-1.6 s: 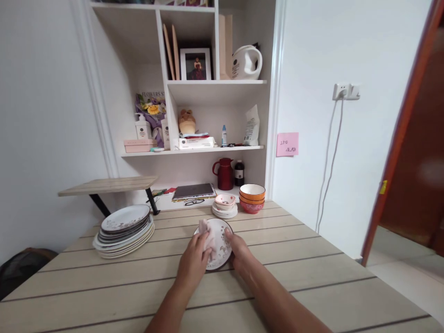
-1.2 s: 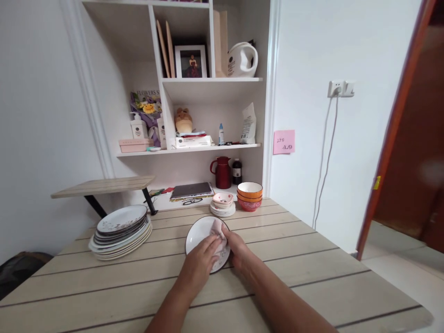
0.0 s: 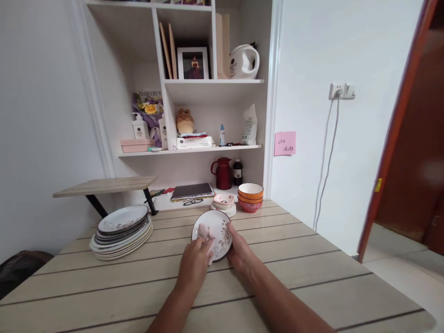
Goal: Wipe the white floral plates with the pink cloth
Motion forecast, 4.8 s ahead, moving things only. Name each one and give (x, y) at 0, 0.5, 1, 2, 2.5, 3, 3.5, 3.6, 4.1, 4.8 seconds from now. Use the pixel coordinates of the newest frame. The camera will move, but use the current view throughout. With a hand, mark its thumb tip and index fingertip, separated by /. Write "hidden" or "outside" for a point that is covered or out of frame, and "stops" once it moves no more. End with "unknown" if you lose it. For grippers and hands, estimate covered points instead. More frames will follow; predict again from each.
white floral plate with dark rim: (212, 235) (200, 243) (211, 236) (207, 244) (206, 246) (207, 244) (204, 247) (207, 244) (206, 248) (204, 248)
pink cloth: (205, 239) (210, 234) (212, 242) (217, 235) (209, 243) (209, 242) (217, 247) (219, 250) (193, 235) (217, 242)
left hand: (209, 253)/(215, 241) (211, 249)/(219, 237) (210, 253)/(218, 248) (210, 258)/(221, 252) (210, 257)/(212, 236) (206, 253)/(215, 238) (215, 258)/(225, 245) (216, 260)/(227, 251) (191, 247)/(197, 236) (214, 258)/(223, 240)
right hand: (228, 223)/(215, 226) (217, 228)/(206, 233) (227, 223)/(217, 224) (220, 226)/(211, 232) (219, 225)/(211, 227) (220, 225)/(212, 228) (220, 225)/(212, 234) (221, 224)/(214, 233) (217, 227)/(209, 232) (218, 226)/(209, 234)

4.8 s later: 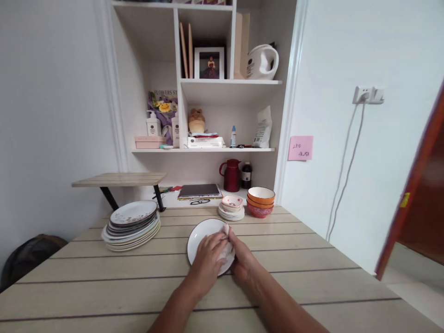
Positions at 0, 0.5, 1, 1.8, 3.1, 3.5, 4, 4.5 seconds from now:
white floral plate with dark rim: (211, 248) (223, 239) (206, 255) (215, 247) (224, 238) (211, 255) (211, 253) (226, 236)
pink cloth: (225, 243) (209, 236) (213, 231) (202, 231) (216, 241) (199, 231) (220, 236) (231, 247)
left hand: (221, 259)/(231, 242) (207, 247)/(217, 240) (209, 246)/(218, 234) (201, 242)/(208, 234) (211, 251)/(222, 250) (198, 241)/(205, 237) (217, 251)/(226, 235) (235, 269)/(248, 259)
right hand: (227, 228)/(216, 234) (237, 224)/(229, 228) (220, 233)/(212, 236) (226, 230)/(220, 234) (238, 224)/(229, 227) (221, 233)/(214, 237) (225, 230)/(215, 236) (241, 221)/(229, 225)

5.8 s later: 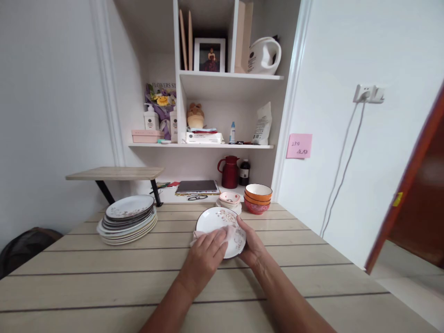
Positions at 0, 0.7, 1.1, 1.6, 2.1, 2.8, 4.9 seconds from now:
white floral plate with dark rim: (221, 233) (221, 240) (219, 244) (221, 241) (208, 254) (217, 237) (217, 235)
pink cloth: (221, 237) (220, 240) (217, 243) (215, 245) (217, 248) (211, 240) (205, 232)
left hand: (222, 251)/(228, 245) (216, 247)/(226, 248) (211, 252)/(218, 231) (200, 254)/(218, 235) (207, 250)/(221, 238) (203, 246)/(209, 245) (186, 222)/(192, 219)
right hand: (233, 218)/(221, 220) (235, 220)/(223, 225) (229, 222)/(218, 231) (231, 223)/(223, 229) (221, 226)/(210, 237) (232, 222)/(222, 225) (232, 220)/(216, 222)

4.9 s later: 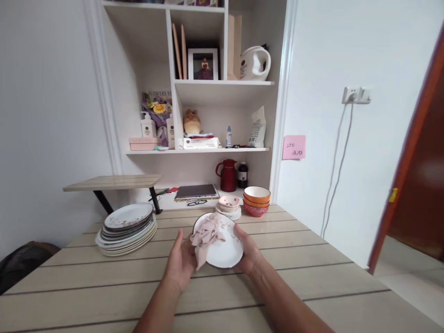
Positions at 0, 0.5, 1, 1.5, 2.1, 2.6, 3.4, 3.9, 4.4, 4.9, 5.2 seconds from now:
white floral plate with dark rim: (219, 240) (221, 256) (218, 254) (216, 253) (209, 245) (211, 247) (217, 255) (211, 247) (216, 255) stops
pink cloth: (206, 238) (210, 259) (211, 260) (211, 241) (212, 270) (215, 233) (209, 239) (219, 277) (209, 237) (202, 253) (204, 240)
left hand: (187, 229)/(193, 225) (205, 241)/(216, 243) (204, 240)/(217, 240) (202, 236)/(215, 233) (195, 236)/(207, 234) (199, 237)/(208, 233) (201, 237)/(211, 235) (196, 236)/(208, 235) (199, 234)/(215, 236) (193, 235)/(211, 231) (194, 236)/(211, 231)
right hand: (233, 224)/(217, 227) (227, 230)/(216, 240) (221, 233)/(220, 218) (217, 247)/(207, 234) (211, 270)/(208, 260) (223, 243)/(214, 233) (214, 243)/(207, 233) (218, 273)/(215, 264) (216, 241)/(209, 229) (210, 258)/(193, 251) (213, 249)/(198, 238)

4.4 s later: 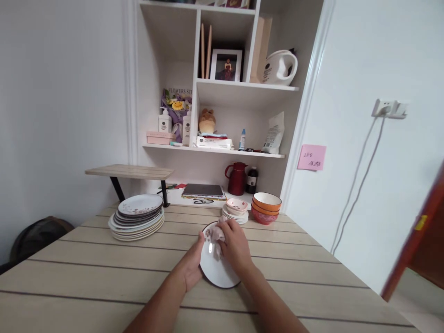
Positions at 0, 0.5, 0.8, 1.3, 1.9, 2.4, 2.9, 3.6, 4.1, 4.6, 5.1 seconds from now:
pink cloth: (215, 236) (208, 250) (210, 238) (227, 245) (214, 269) (221, 239) (221, 273) (228, 244) (211, 264) (225, 244) (210, 257)
left hand: (206, 232)/(221, 235) (200, 231)/(218, 231) (201, 232)/(218, 231) (201, 233)/(213, 232) (199, 231)/(220, 234) (207, 234)/(217, 232) (198, 231)/(218, 234) (203, 233)/(215, 233) (202, 231)/(219, 233) (204, 233)/(214, 232) (203, 231)/(219, 233)
right hand: (222, 240)/(216, 228) (216, 256)/(199, 247) (218, 248)/(205, 235) (233, 246)/(227, 238) (219, 269)/(204, 253) (226, 239)/(221, 228) (216, 270)/(213, 259) (234, 242)/(228, 234) (213, 261)/(205, 251) (229, 241)/(226, 233) (211, 254)/(211, 247)

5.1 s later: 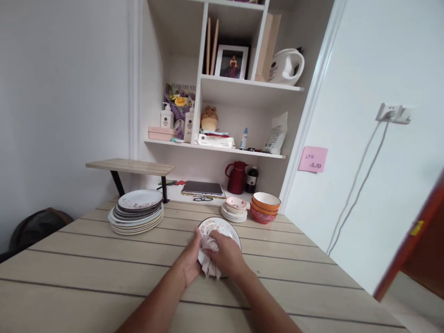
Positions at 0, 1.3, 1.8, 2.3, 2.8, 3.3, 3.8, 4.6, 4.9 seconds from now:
white floral plate with dark rim: (219, 245) (209, 236) (215, 237) (214, 237) (208, 242) (217, 234) (210, 242) (216, 235) (218, 232)
pink cloth: (208, 253) (206, 232) (209, 232) (213, 231) (222, 242) (207, 229) (208, 228) (231, 250) (215, 238)
left hand: (203, 228)/(218, 230) (204, 228)/(201, 222) (195, 231)/(189, 217) (212, 242)/(212, 222) (212, 250)/(228, 238) (205, 240)/(212, 233) (205, 240)/(213, 226) (225, 256)/(238, 250) (209, 237)/(217, 227)
right hand: (209, 251)/(209, 243) (223, 232)/(212, 231) (225, 234)/(220, 232) (227, 232)/(218, 230) (226, 229)/(214, 231) (233, 229)/(221, 228) (226, 229)/(214, 231) unknown

